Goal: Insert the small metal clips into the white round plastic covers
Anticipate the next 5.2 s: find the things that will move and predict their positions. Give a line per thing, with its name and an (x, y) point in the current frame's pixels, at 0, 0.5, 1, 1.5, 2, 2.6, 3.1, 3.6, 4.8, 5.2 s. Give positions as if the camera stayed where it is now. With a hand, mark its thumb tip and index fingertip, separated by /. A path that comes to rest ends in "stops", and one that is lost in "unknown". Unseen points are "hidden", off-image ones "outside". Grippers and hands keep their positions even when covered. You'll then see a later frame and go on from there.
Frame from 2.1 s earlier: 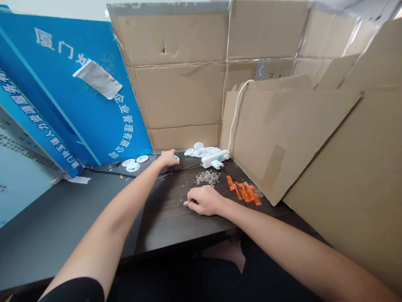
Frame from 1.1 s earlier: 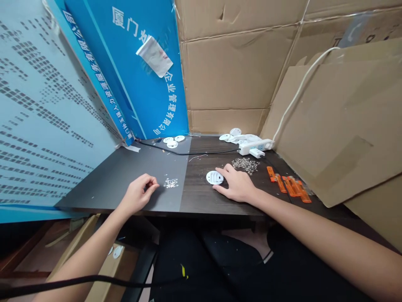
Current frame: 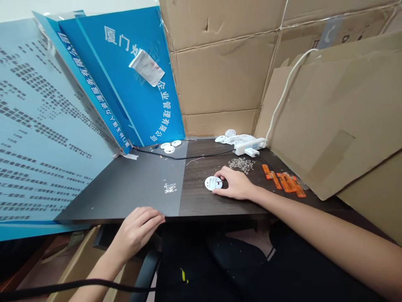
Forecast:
white round plastic cover: (213, 183) (221, 180) (220, 181) (221, 182) (219, 182) (219, 182) (219, 181) (220, 182) (214, 158) (216, 163)
small metal clip: (165, 218) (212, 155) (217, 165) (217, 174) (217, 174) hidden hidden hidden hidden hidden
left hand: (157, 221)/(163, 220) (211, 157)/(212, 158) (215, 165)/(217, 164) (215, 176)/(217, 176) (216, 175)/(218, 172) (217, 176)/(218, 176) (216, 186)/(218, 175) (217, 191)/(218, 180) (220, 168)/(216, 153) (221, 172)/(218, 160)
right hand: (213, 191)/(215, 179) (217, 189)/(227, 172) (222, 195)/(215, 166) (222, 195)/(217, 176) (220, 193)/(219, 178) (219, 193)/(219, 179) (220, 193)/(218, 177) (220, 193)/(218, 177) (240, 168)/(236, 167) (231, 166)/(228, 167)

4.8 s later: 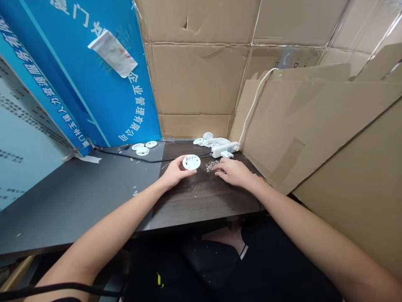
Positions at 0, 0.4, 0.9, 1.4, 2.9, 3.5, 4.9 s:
white round plastic cover: (192, 162) (193, 167) (201, 177) (202, 179) stops
left hand: (197, 172)/(194, 157) (198, 177)/(196, 164) (202, 188)/(205, 177) (203, 190)/(204, 179) (203, 190)/(203, 186) (200, 184)/(201, 185) (202, 189)/(198, 187)
right hand: (217, 171)/(213, 171) (208, 170)/(205, 171) (203, 169)/(201, 169) (203, 173)/(203, 173) (200, 177)/(203, 175) (204, 175)/(204, 173) (207, 179)/(200, 183)

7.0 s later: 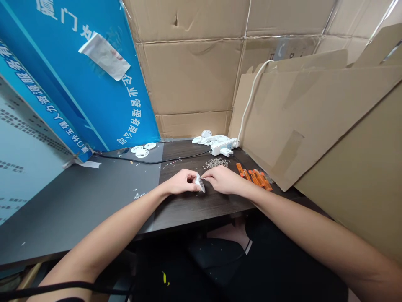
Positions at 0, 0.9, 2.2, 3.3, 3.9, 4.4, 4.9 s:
right hand: (207, 178)/(200, 184) (207, 179)/(203, 186) (212, 181)/(201, 181) (214, 180)/(200, 179) (213, 184)/(203, 185) (212, 180)/(200, 181) (213, 180)/(200, 181)

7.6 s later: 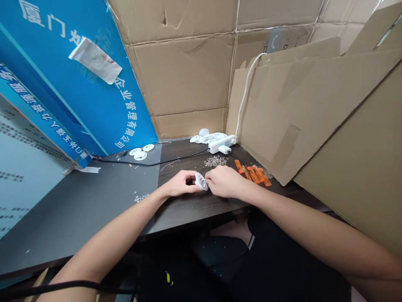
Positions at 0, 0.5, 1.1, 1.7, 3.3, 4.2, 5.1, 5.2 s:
white round plastic cover: (201, 181) (199, 176) (201, 170) (197, 173) hidden (135, 153) stops
white round plastic cover: (195, 139) (195, 139) (195, 139) (195, 139) (195, 139) (193, 145) (190, 190) (190, 190)
left hand: (202, 189)/(201, 186) (201, 189)/(203, 171) (202, 181)/(199, 157) (194, 176)/(195, 173) unknown
right hand: (210, 181)/(210, 185) (206, 166)/(221, 175) (205, 166)/(208, 168) (203, 173)/(199, 170) (197, 189)/(195, 185) (211, 170)/(208, 168) (207, 164)/(206, 164) (206, 164)/(204, 164)

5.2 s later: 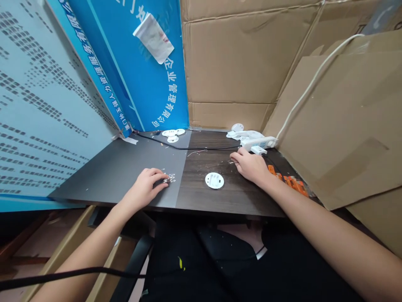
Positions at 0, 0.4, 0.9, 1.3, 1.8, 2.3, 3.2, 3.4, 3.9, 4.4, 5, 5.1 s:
small metal clip: hidden hidden hidden hidden (173, 208) (201, 152) (209, 163) (210, 165) (211, 168) hidden hidden hidden
left hand: (168, 182)/(169, 178) (170, 180)/(171, 182) (168, 191)/(171, 184) (167, 205)/(171, 192) (169, 210)/(172, 208) (199, 154)/(198, 154) (209, 164)/(209, 163) (210, 166)/(210, 167) (210, 166)/(211, 169) (209, 179)/(215, 171) (210, 183)/(213, 173) (209, 183)/(214, 169)
right hand: (235, 160)/(232, 159) (229, 172)/(224, 172) (227, 179)/(223, 176) (225, 177)/(219, 175) (226, 175)/(220, 171) (219, 184)/(212, 178) (207, 182)/(213, 166) (210, 182)/(214, 168) (212, 181)/(215, 172) stops

